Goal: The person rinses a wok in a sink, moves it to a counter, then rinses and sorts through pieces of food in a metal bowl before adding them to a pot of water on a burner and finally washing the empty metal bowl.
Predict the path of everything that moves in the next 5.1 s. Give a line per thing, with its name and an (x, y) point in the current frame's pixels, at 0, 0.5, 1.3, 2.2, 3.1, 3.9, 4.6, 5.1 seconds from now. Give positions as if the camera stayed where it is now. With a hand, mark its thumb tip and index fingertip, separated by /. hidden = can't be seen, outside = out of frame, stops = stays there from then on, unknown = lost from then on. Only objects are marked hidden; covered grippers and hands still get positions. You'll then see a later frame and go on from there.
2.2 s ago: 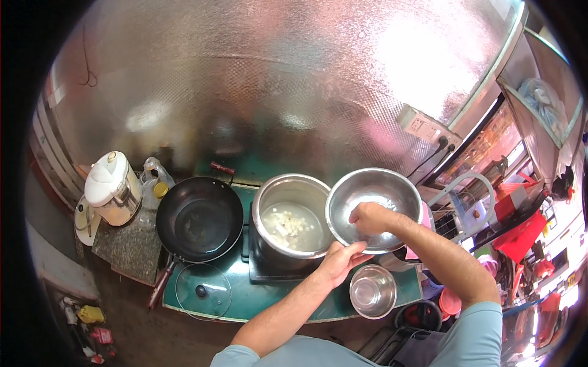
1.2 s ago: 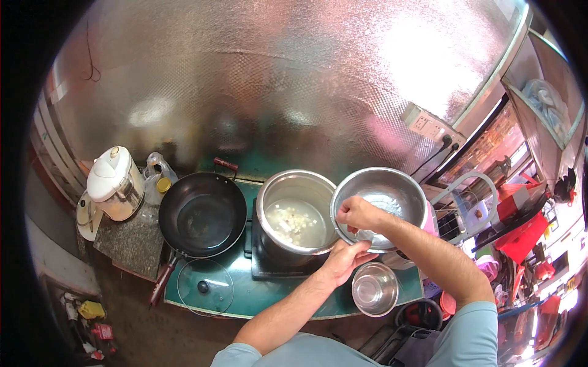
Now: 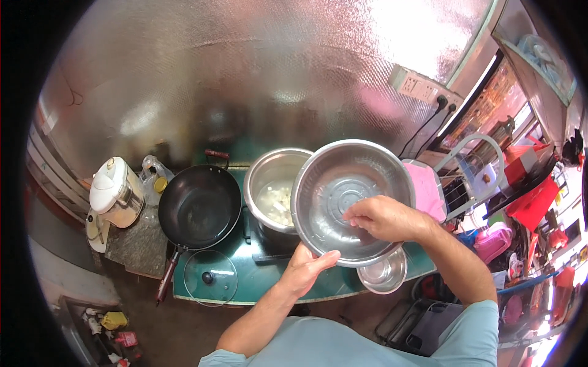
large stainless steel bowl: (353, 202) (329, 235) (240, 314) (130, 357) (90, 348) stops
left hand: (338, 255)/(337, 233) (308, 289)/(304, 266) (253, 355)/(243, 340) outside (98, 355)/(99, 353) (94, 345)/(97, 347) (96, 346)/(100, 349) (95, 351)/(96, 357)
right hand: (358, 224)/(352, 219) (339, 285)/(330, 276) (266, 341)/(254, 336) (122, 341)/(122, 341) (73, 312)/(75, 315) (69, 309)/(71, 313) (78, 325)/(79, 326) (78, 335)/(82, 337)

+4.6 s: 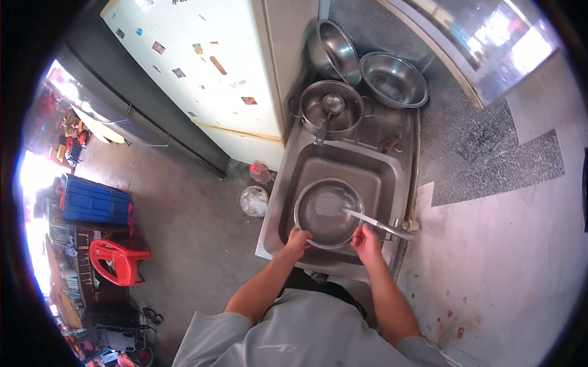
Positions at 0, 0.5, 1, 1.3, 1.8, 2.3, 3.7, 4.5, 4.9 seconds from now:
large stainless steel bowl: (329, 213) (333, 202) (338, 197) (344, 211) (346, 213) (340, 217) (327, 199) (333, 196) (336, 189)
left hand: (311, 235)/(309, 226) (309, 219)/(308, 197) (316, 220)/(316, 205) (324, 233)/(326, 227) (326, 237)/(329, 232) (322, 236)/(324, 235) (305, 216)/(302, 209) (310, 210)/(309, 204) (315, 207)/(314, 200)
right hand: (365, 223)/(361, 228) (359, 197)/(351, 201) (351, 202)/(352, 195) (341, 232)/(336, 222) (323, 222)/(322, 210) (326, 235)/(319, 226) (352, 209)/(351, 207) (347, 209)/(348, 197) (319, 226)/(318, 217)

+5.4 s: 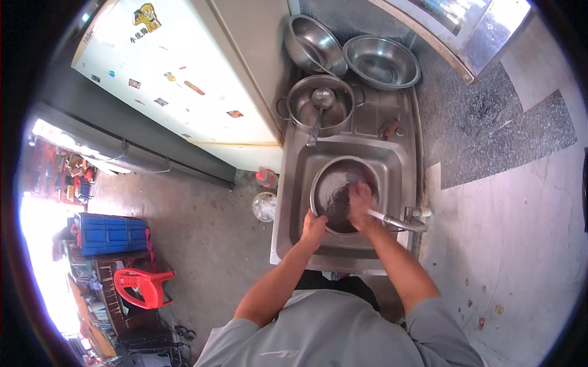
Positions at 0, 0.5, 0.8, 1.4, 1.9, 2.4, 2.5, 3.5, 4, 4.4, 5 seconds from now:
large stainless steel bowl: (345, 195) (348, 206) (329, 200) (334, 188) (321, 197) (349, 187) (349, 190) (344, 210) (345, 211) (337, 212) (343, 184)
left hand: (324, 218)/(321, 208) (330, 231)/(331, 229) (314, 225)/(309, 212) (324, 219)/(313, 205) (300, 219)/(299, 210) (326, 209)/(325, 204) (329, 209)/(328, 206) (325, 232)/(328, 230) (326, 231)/(327, 229) (320, 230)/(320, 226) (315, 209)/(306, 188)
right hand: (351, 207)/(350, 191) (345, 209)/(341, 199) (337, 230)/(331, 225) (352, 202)/(351, 197) (353, 194)/(351, 183) (346, 216)/(348, 208) (329, 225)/(330, 220) (346, 212)/(344, 198) (345, 213)/(341, 199) (349, 226)/(345, 218) (341, 211)/(344, 205)

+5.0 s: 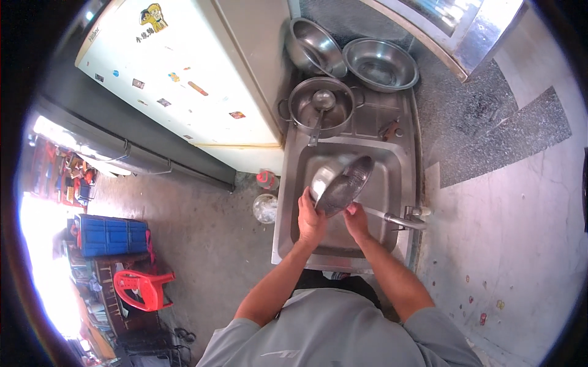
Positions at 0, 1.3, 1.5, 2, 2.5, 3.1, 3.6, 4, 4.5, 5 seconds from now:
large stainless steel bowl: (341, 185) (340, 193) (336, 188) (334, 184) (336, 196) (325, 195) (337, 190) (331, 191) (339, 210) (344, 221)
left hand: (315, 211)/(306, 190) (320, 218)/(319, 208) (318, 217)/(317, 204) (316, 212)/(308, 195) (308, 215)/(308, 207) (310, 224)/(309, 218) (321, 217)/(320, 212) (318, 214)/(316, 209) (317, 228)/(317, 226) (320, 220)/(317, 218)
right hand: (340, 213)/(343, 206) (337, 224)/(336, 212) (327, 229)/(326, 225) (352, 207)/(353, 205) (361, 205)/(363, 201) (356, 208)/(350, 193) (342, 218)/(341, 208) (348, 225)/(344, 217) (363, 224)/(365, 219) (364, 236)/(371, 225)

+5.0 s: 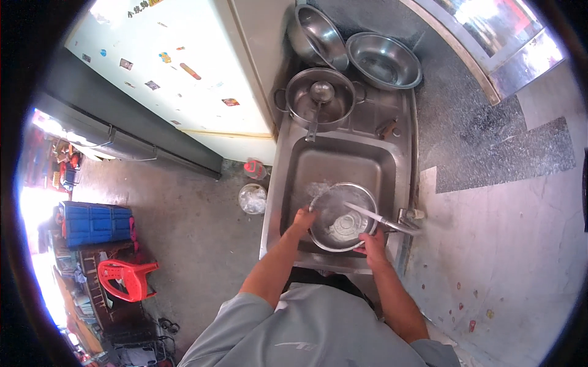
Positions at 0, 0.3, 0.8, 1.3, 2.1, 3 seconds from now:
large stainless steel bowl: (343, 217) (345, 211) (354, 214) (354, 215) (346, 208) (333, 196)
left hand: (318, 213)/(315, 210) (320, 214)/(320, 208) (339, 216)/(350, 198) (347, 200)/(343, 191) (327, 215)/(332, 215) (314, 215)/(310, 193)
right hand: (363, 235)/(370, 225) (366, 233)/(365, 231) (362, 210)/(361, 213) (350, 240)/(351, 238) (352, 243)/(349, 235) (411, 238)/(409, 233)

